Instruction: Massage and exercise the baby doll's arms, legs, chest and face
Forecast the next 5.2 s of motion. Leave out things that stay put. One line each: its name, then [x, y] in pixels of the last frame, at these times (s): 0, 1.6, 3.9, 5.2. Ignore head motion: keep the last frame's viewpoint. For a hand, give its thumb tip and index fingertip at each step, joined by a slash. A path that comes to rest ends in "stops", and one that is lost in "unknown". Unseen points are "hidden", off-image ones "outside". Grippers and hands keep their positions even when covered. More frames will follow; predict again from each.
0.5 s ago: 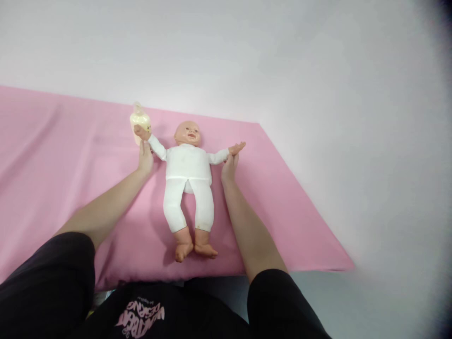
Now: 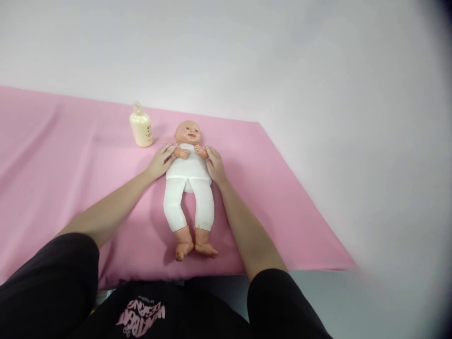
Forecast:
left hand: [176, 156]/[179, 146] [153, 141]/[144, 128] [150, 140]/[143, 133] unknown
right hand: [205, 158]/[202, 146] [225, 151]/[234, 138] [226, 152]/[234, 140] [215, 152]/[218, 139]

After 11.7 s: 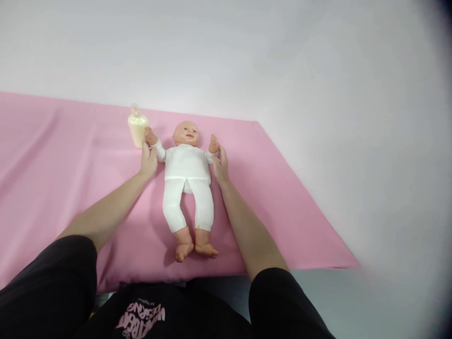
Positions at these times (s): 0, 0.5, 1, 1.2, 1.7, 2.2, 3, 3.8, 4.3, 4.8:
right hand: [212, 153]/[215, 142] [230, 156]/[235, 148] [226, 152]/[235, 139] [219, 150]/[224, 136] [205, 156]/[201, 146] [207, 154]/[207, 143] unknown

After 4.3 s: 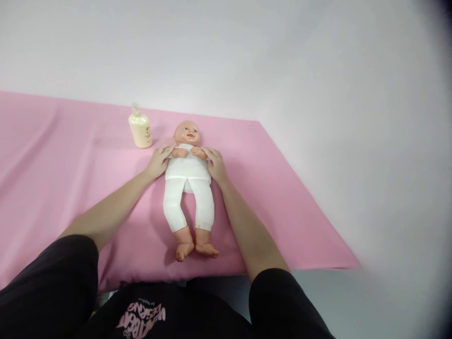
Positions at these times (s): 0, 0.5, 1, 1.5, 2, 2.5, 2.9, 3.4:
left hand: [168, 158]/[176, 147] [160, 144]/[150, 135] [152, 144]/[143, 140] [166, 149]/[160, 136] [169, 158]/[177, 147] [169, 153]/[168, 141] [151, 142]/[143, 136] [150, 144]/[143, 137]
right hand: [209, 160]/[200, 148] [215, 153]/[225, 140] [224, 154]/[237, 144] [211, 153]/[219, 139] [208, 160]/[199, 149] [209, 155]/[211, 143] [221, 151]/[234, 140] [223, 152]/[233, 139]

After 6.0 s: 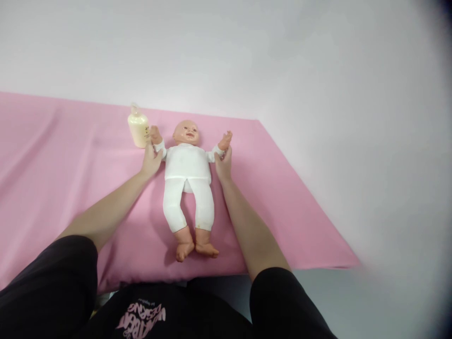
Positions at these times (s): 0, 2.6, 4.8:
left hand: [164, 149]/[157, 136] [161, 146]/[155, 139] [150, 144]/[145, 141]
right hand: [213, 151]/[224, 140] [214, 152]/[222, 140] [224, 153]/[235, 140]

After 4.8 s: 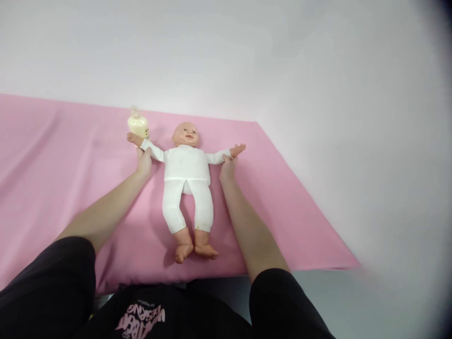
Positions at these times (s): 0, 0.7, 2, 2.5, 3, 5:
left hand: [150, 146]/[145, 143] [170, 159]/[173, 147] [150, 146]/[146, 141] [148, 146]/[146, 140] [165, 151]/[162, 142] [155, 146]/[149, 141]
right hand: [223, 155]/[234, 142] [205, 160]/[200, 149] [223, 153]/[232, 142] unknown

